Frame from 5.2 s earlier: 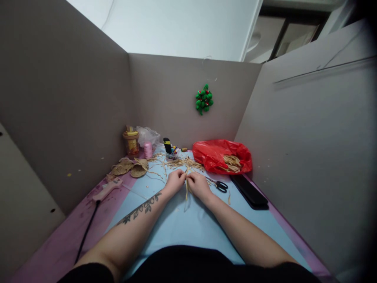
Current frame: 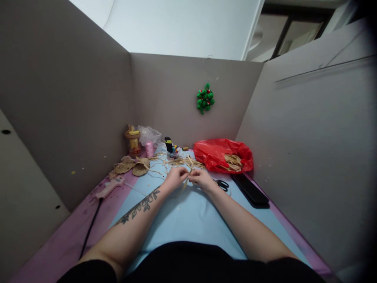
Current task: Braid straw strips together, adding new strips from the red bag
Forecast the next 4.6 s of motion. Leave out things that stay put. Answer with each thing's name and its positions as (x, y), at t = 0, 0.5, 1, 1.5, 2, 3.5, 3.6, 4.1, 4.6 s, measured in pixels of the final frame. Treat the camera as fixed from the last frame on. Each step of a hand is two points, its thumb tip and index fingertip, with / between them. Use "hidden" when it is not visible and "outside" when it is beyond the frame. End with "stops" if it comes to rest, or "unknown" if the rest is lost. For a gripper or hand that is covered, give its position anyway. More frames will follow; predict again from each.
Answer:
left hand: (186, 175)/(188, 176) (186, 176)/(187, 178) (192, 181)/(191, 184) (189, 176)/(189, 178) (188, 179)/(187, 181) (185, 174)/(183, 177) stops
right hand: (187, 178)/(191, 178) (188, 178)/(193, 178) (192, 177)/(193, 177) (188, 177)/(193, 177) (188, 178)/(191, 175) (183, 181)/(181, 184) (182, 182)/(180, 182) (185, 174)/(187, 177) (184, 176)/(187, 179)

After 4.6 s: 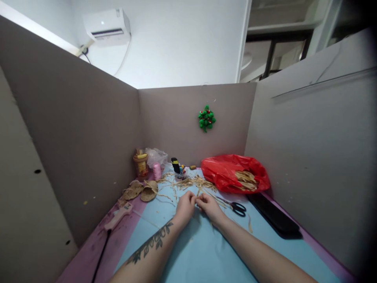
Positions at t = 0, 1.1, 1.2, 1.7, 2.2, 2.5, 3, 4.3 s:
straw strips braid: (197, 199) (199, 200) (199, 200) (204, 205) (200, 201) (199, 199) (198, 198) (195, 202)
left hand: (194, 198)/(195, 201) (196, 200)/(197, 201) (196, 201)/(197, 203) (202, 206)/(203, 209) (198, 199)/(199, 197) (198, 199)/(199, 204) (196, 197)/(196, 202) (192, 198)/(192, 202)

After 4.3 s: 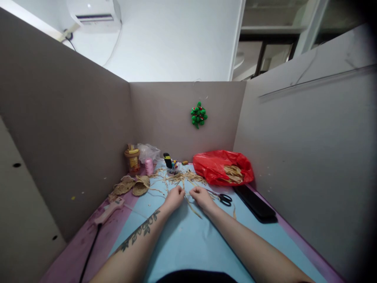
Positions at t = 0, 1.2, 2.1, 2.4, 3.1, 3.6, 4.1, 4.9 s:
left hand: (183, 192)/(183, 195) (183, 189)/(183, 191) (187, 191)/(185, 193) (184, 192)/(184, 194) (190, 195)/(191, 200) (187, 192)/(188, 197) (187, 194)/(188, 197) (186, 193)/(185, 196)

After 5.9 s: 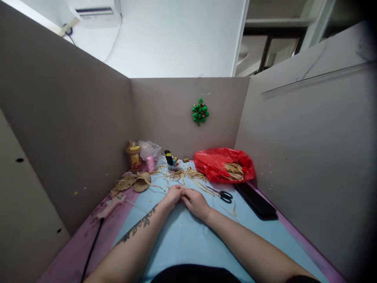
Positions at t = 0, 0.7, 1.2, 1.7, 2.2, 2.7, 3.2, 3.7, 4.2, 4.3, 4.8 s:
straw strips braid: (182, 192) (186, 188) stops
right hand: (184, 198)/(182, 199) (187, 189)/(187, 190) (188, 188)/(190, 192) (189, 189)/(191, 192) (190, 189)/(191, 192) (191, 188)/(191, 191) (191, 188)/(191, 191) (188, 191)/(192, 192) stops

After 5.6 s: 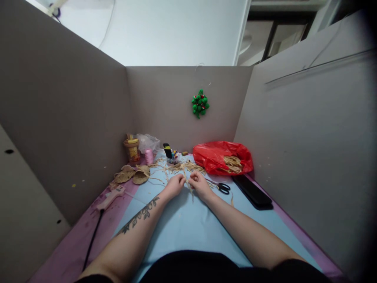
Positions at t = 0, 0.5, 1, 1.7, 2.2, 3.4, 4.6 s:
straw strips braid: (187, 182) (184, 181) (185, 180) (187, 180) (188, 181) (195, 184) (185, 187)
left hand: (185, 179)/(183, 184) (188, 180)/(184, 184) (184, 177)/(184, 182) (185, 180)/(185, 184) (185, 180)/(185, 182) (194, 188)/(195, 188) (188, 176)/(189, 173)
right hand: (189, 180)/(192, 177) (187, 185)/(186, 186) (190, 180)/(190, 179) (188, 180)/(189, 182) (191, 179)/(193, 181) (193, 181)/(196, 182) (186, 194)/(186, 192)

